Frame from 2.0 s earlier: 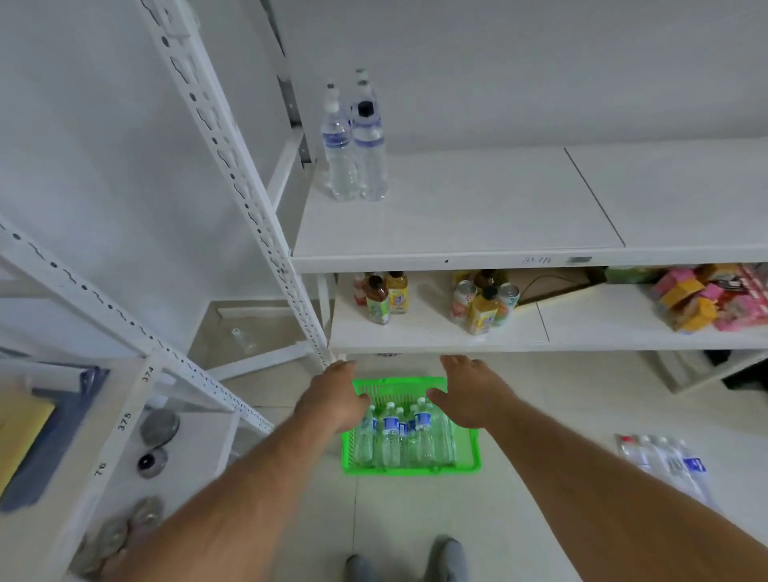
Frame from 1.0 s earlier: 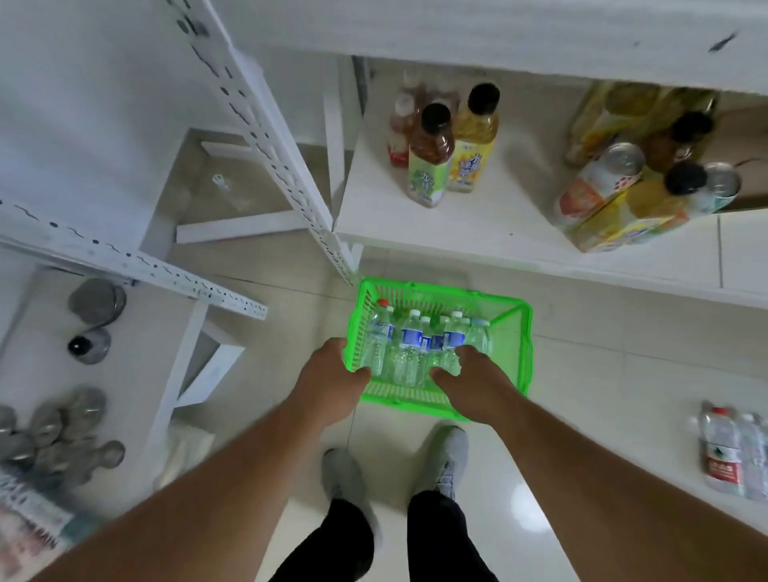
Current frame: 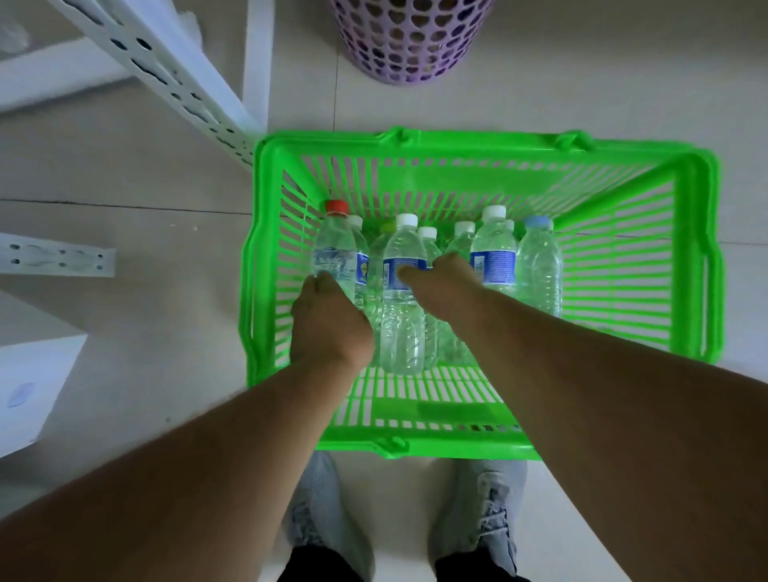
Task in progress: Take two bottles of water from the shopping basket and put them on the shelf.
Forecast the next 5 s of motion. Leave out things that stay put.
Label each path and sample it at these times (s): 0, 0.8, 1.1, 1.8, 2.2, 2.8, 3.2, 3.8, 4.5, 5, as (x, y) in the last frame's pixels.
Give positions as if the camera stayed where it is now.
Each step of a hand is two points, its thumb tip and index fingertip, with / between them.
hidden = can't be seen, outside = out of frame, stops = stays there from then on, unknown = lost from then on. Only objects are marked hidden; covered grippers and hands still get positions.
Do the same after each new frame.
clear water bottle with red cap: (334, 262) (353, 283) (350, 274) hidden hidden hidden hidden hidden hidden hidden
blue-label water bottle with printed white cap: (403, 294) (409, 297) (442, 266) hidden hidden hidden hidden hidden hidden hidden
left hand: (357, 309)/(322, 277) (382, 305)/(340, 307) (386, 307)/(349, 300) unknown
right hand: (402, 269)/(420, 283) (393, 262)/(419, 274) (426, 226)/(444, 233) unknown

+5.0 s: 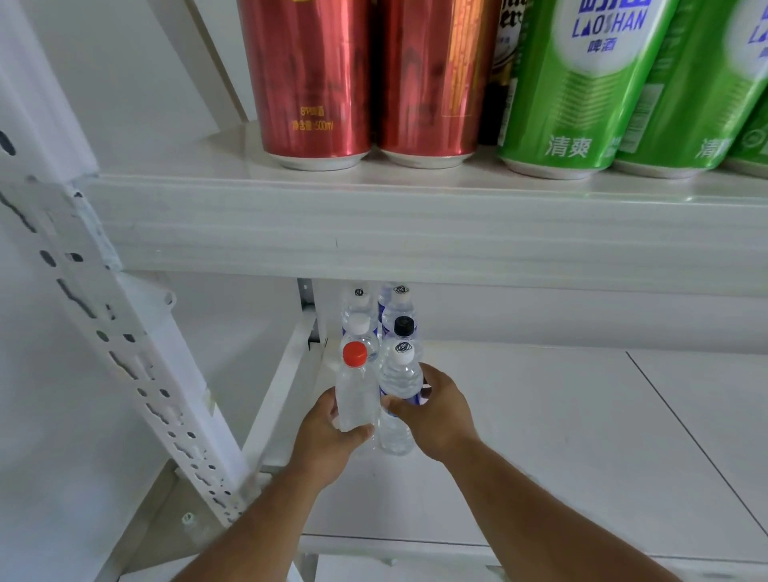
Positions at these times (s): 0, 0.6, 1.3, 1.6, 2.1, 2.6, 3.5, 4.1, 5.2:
clear water bottle with red cap: (356, 394) (356, 371) stops
blue-label water bottle with printed white cap: (400, 398) (399, 382) stops
left hand: (371, 430)/(355, 393) (364, 480)/(331, 433) outside outside outside outside outside outside unknown
right hand: (384, 401)/(397, 379) (399, 452)/(438, 416) outside outside outside outside outside outside unknown

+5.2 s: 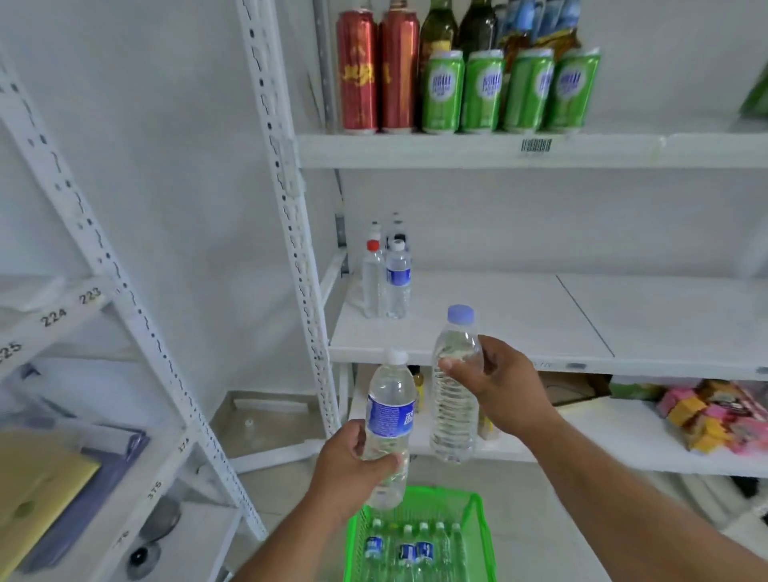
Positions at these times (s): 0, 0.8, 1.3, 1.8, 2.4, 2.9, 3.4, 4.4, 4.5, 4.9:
blue-label water bottle with white cap: (389, 428) (411, 366) (383, 316) (370, 288) (372, 285) (370, 291) stops
clear water bottle with blue cap: (456, 384) (477, 335) (434, 294) (405, 282) (397, 286) (396, 292) stops
left hand: (399, 465)/(384, 443) (426, 395)/(411, 373) (394, 339)/(383, 323) (379, 307)/(367, 295) (380, 303)/(371, 290) (380, 309)/(369, 294) (379, 311)/(370, 297) (370, 326)/(356, 310) (369, 326)/(355, 310) (384, 330)/(364, 311)
right hand: (444, 360)/(457, 364) (466, 310)/(471, 309) (424, 275)/(431, 273) (397, 268)/(406, 265) (391, 279)/(399, 272) (388, 290)/(399, 282) (391, 293)/(402, 283) (397, 307)/(416, 298) (399, 307)/(419, 298) (415, 318)/(432, 304)

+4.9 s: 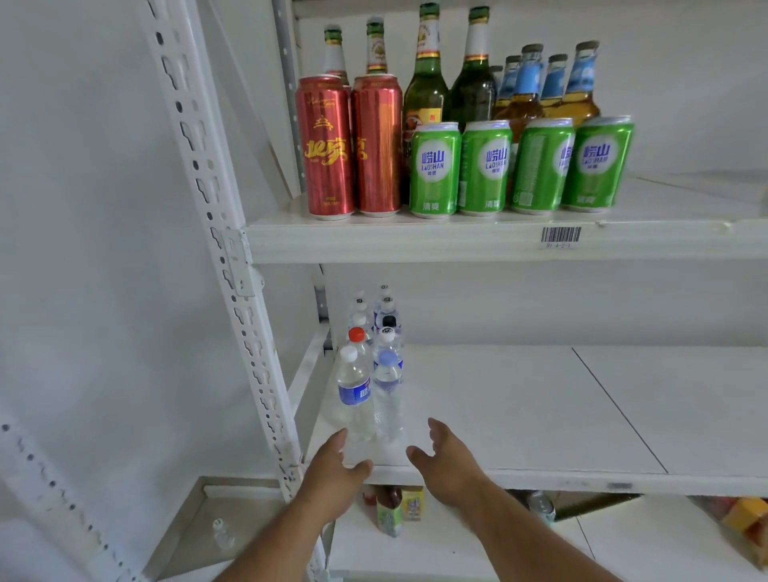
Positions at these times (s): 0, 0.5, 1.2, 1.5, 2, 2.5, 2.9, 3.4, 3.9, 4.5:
left hand: (370, 461)/(344, 427) outside/(384, 537) outside outside outside outside outside outside outside outside
right hand: (409, 445)/(431, 416) outside/(473, 554) outside outside outside outside outside outside outside outside

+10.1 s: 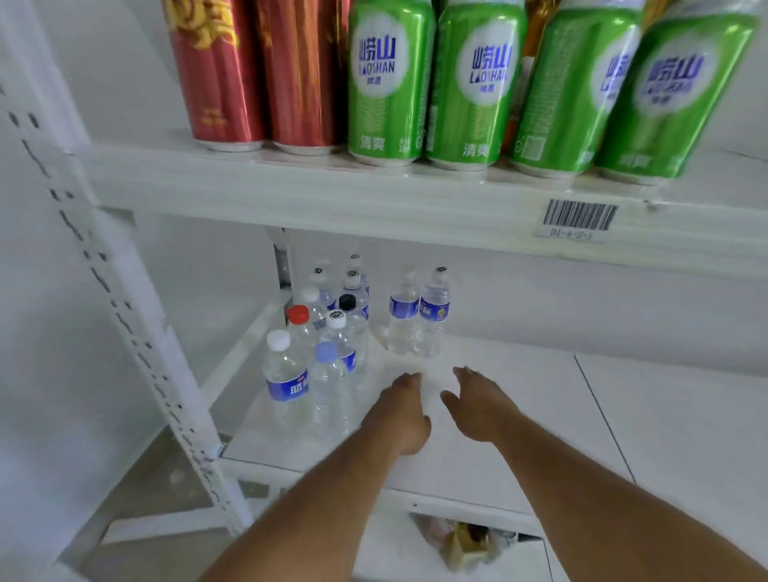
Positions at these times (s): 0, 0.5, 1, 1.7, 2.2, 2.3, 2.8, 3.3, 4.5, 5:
left hand: (425, 415)/(415, 368) (395, 522)/(399, 460) outside outside outside outside outside outside outside outside
right hand: (444, 390)/(457, 375) (445, 501)/(459, 454) outside outside outside outside outside outside outside outside

